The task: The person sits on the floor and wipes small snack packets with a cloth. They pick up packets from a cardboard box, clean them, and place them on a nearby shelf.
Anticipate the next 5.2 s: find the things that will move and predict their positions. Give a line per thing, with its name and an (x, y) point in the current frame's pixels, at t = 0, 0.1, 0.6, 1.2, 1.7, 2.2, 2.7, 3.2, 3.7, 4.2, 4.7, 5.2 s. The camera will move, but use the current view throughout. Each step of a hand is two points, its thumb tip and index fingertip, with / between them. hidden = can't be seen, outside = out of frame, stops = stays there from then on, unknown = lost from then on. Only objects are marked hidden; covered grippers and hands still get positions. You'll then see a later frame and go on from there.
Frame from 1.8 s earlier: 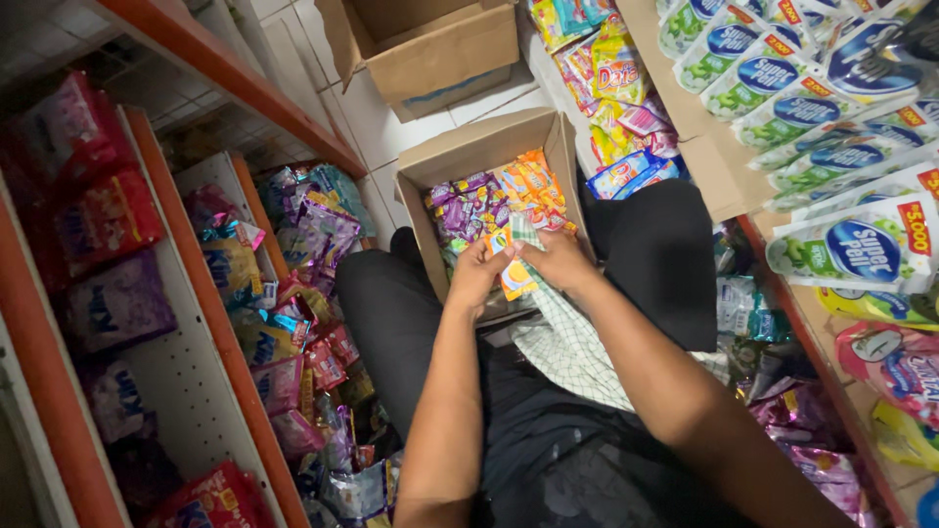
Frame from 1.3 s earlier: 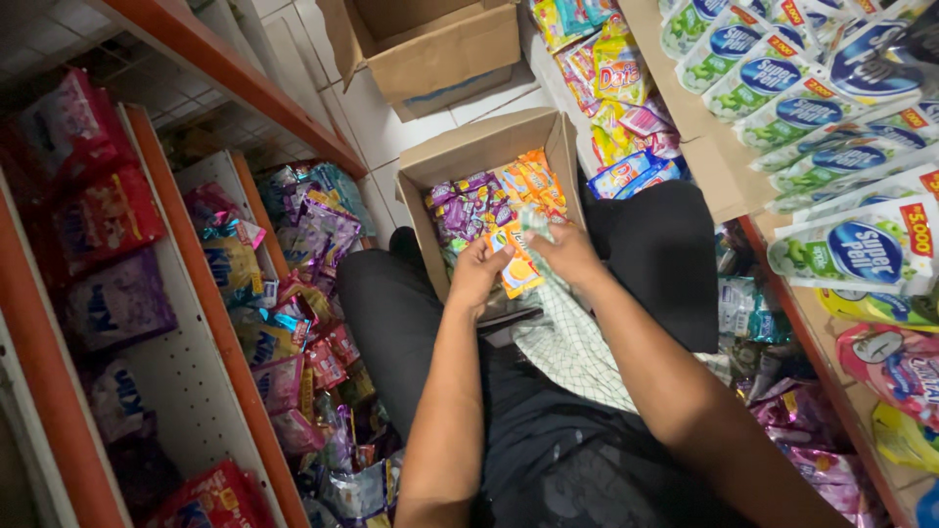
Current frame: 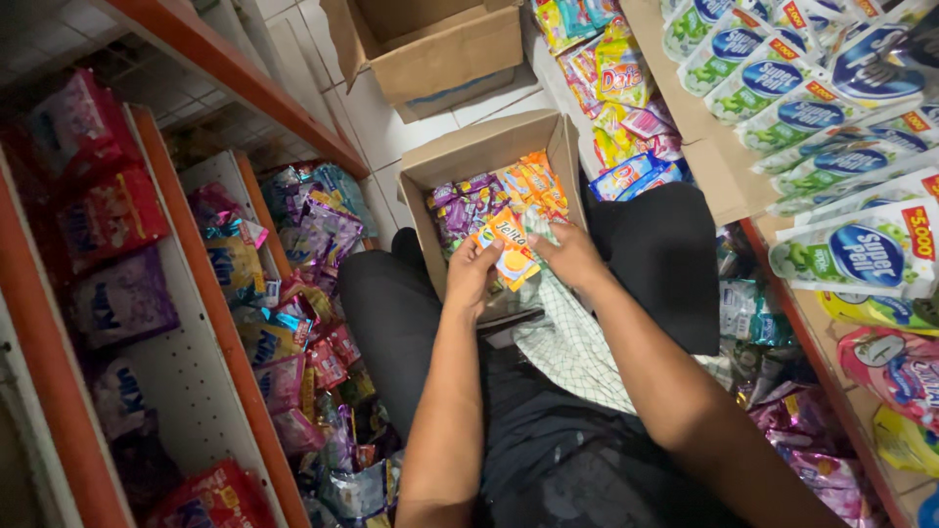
orange Jelita packet: (509, 248) (505, 247) (503, 241) (508, 237) (507, 236) (505, 235) (502, 233) (497, 230) (500, 233) (524, 256) (498, 235) (501, 237)
white and green checked cloth: (569, 337) (569, 337) (568, 333) (572, 332) (571, 332) (570, 332) (570, 333) (568, 333) (567, 329) (572, 335) (560, 354) (557, 345)
left hand: (498, 242)/(498, 231) (496, 240)/(496, 229) (490, 240)/(490, 231) (497, 244)/(492, 235) (495, 245)/(490, 234) (496, 245)/(489, 233) (495, 244)/(485, 232) (491, 243)/(477, 229) (498, 250)/(487, 229) (530, 277)/(524, 247) (503, 255)/(501, 243) (517, 269)/(517, 248)
right hand: (528, 241)/(531, 237) (524, 247)/(523, 241) (529, 240)/(529, 233) (544, 224)/(540, 223) (542, 227)/(537, 223) (540, 228)/(537, 223) (539, 230)/(536, 224) (535, 233)/(534, 225) (540, 228)/(520, 237) (540, 229)/(534, 225) (499, 279)/(499, 254) (503, 259)/(507, 231)

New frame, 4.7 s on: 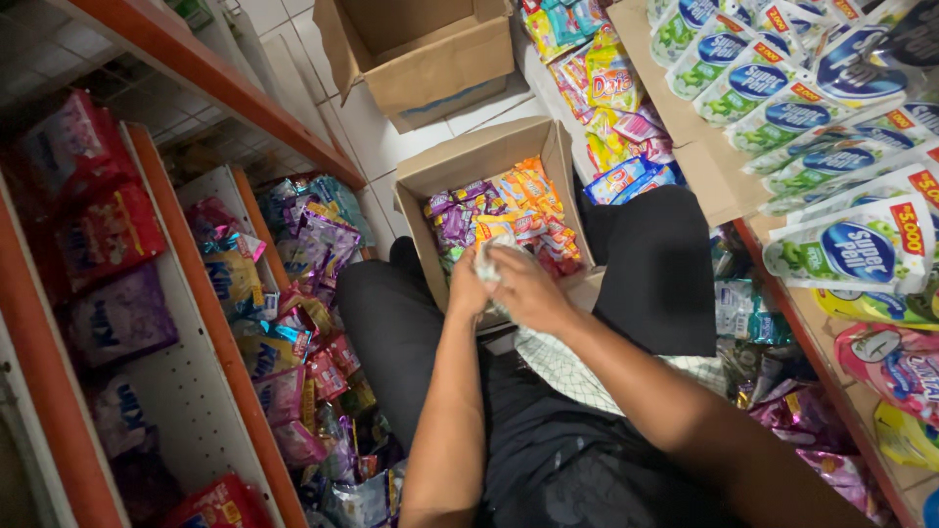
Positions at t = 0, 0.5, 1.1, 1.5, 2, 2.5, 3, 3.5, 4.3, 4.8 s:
orange Jelita packet: (491, 239) (495, 241) (499, 243) (511, 247) (478, 243) (469, 242) (446, 243) (454, 232) (475, 242) (466, 240)
white and green checked cloth: (555, 356) (552, 347) (559, 334) (563, 335) (556, 352) (556, 351) (545, 357) stops
black handheld barcode scanner: hidden hidden hidden hidden hidden (517, 266) (517, 266) (517, 266) (497, 277) (489, 228)
left hand: (497, 258)/(495, 246) (511, 272)/(511, 252) (508, 261)/(505, 246) (508, 254)/(501, 255) (489, 237)/(497, 237) (464, 236)/(465, 225) (441, 243)/(438, 231) (451, 233)/(445, 225) (472, 239)/(469, 238) (465, 233)/(462, 227)
right hand: (493, 283)/(493, 258) (497, 262)/(501, 235) (520, 241)/(516, 227) (521, 242)/(531, 224) (500, 271)/(497, 241) (508, 314)/(517, 298) (535, 255)/(538, 252) (507, 263)/(512, 261) (502, 281)/(520, 252) (504, 230)/(522, 214)

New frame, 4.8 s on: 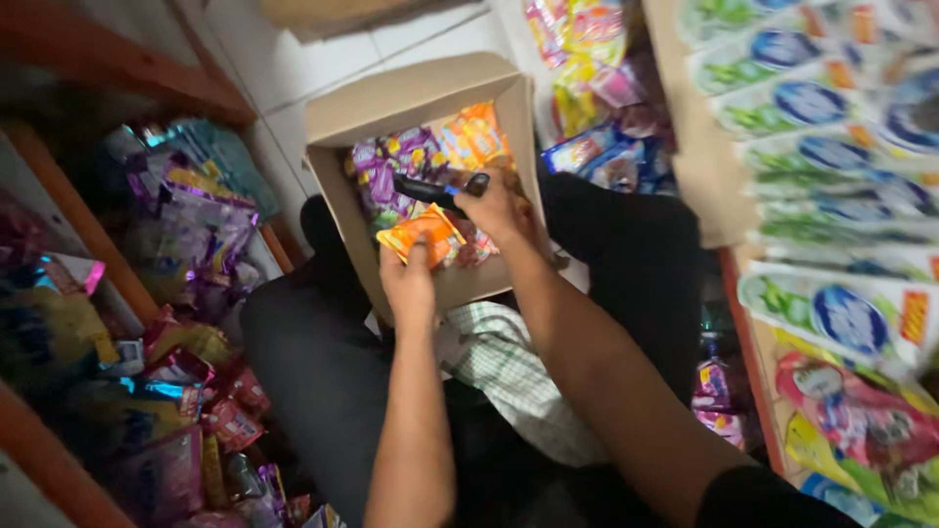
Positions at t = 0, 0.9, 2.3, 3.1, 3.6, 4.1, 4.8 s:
orange Jelita packet: (421, 238) (391, 250) (367, 229) (381, 226) (375, 237) (330, 268) (246, 515)
black handheld barcode scanner: (440, 189) (509, 204) (436, 230) (476, 223) (482, 235) (435, 241) (435, 241)
left hand: (420, 231)/(414, 218) (377, 269)/(373, 242) (327, 261)/(344, 224) (339, 248)/(355, 221) (369, 248)/(363, 231) (352, 307)/(305, 287) outside
right hand: (459, 195)/(480, 172) (530, 223)/(546, 184) (446, 301)/(451, 273) (480, 256)/(495, 224) (478, 249)/(489, 239) (323, 230)/(311, 252) outside/(204, 522)

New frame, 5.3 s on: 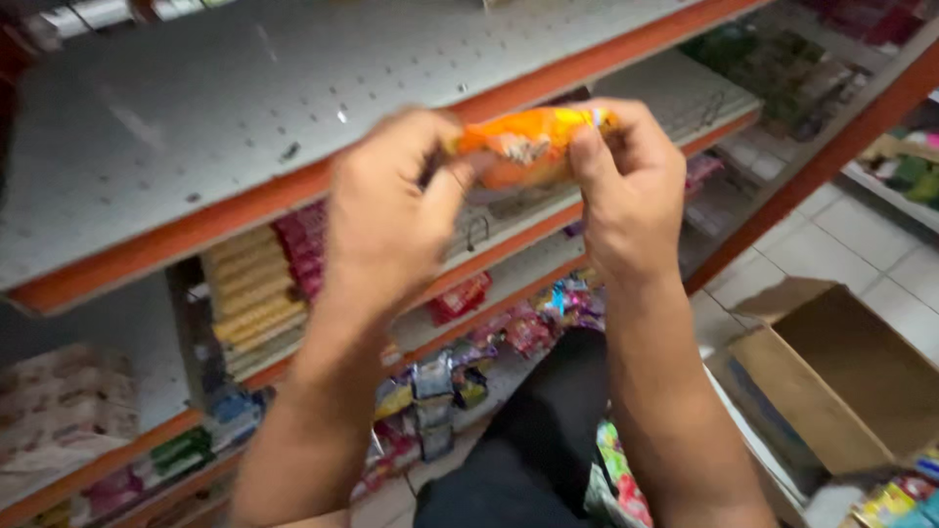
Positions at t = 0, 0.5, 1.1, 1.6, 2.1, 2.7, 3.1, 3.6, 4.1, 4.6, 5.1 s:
orange Jelita packet: (525, 144) outside outside outside hidden hidden hidden hidden hidden hidden hidden
left hand: (475, 166)/(461, 159) outside outside outside (687, 433)/(692, 441) (674, 500)/(675, 506) (690, 527)/(683, 526) (690, 526)/(681, 523) outside (690, 521)/(682, 520) outside/(673, 527)
right hand: (587, 136)/(579, 121) outside (329, 6)/outside (421, 17)/(423, 3) (659, 470)/(652, 474) outside outside outside outside outside outside

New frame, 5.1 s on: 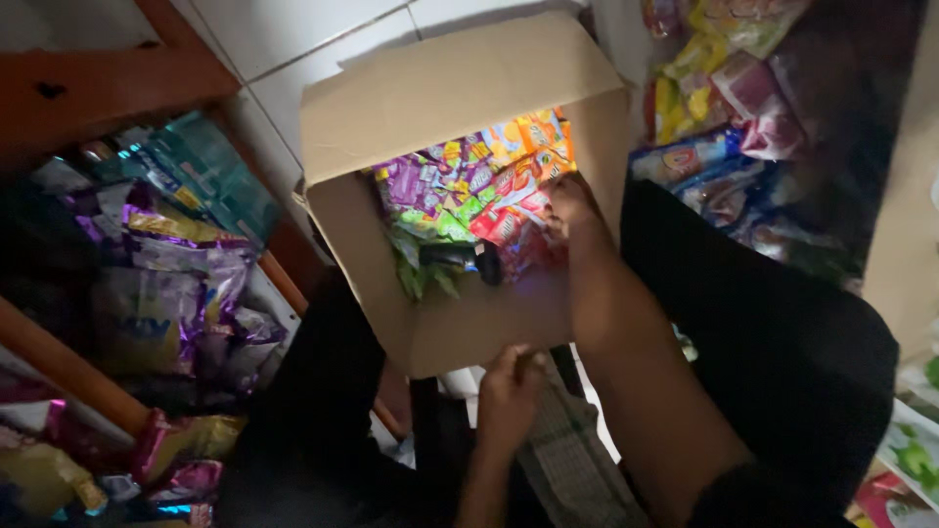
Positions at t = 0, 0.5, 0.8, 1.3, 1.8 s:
white and green checked cloth: (565, 447) (565, 447) (565, 447) (583, 444) outside
orange Jelita packet: (552, 164) (541, 152) (497, 200) (461, 350) (489, 346)
red Jelita packet: (516, 179) (493, 159) stops
left hand: (539, 358)/(534, 350) (547, 368)/(538, 357) (488, 353)/(484, 347) (470, 362)/(462, 342) (490, 353)/(495, 329)
right hand: (542, 182)/(545, 180) (541, 157)/(541, 158) (517, 205)/(513, 207) (530, 380)/(539, 340) (561, 455)/(535, 425)

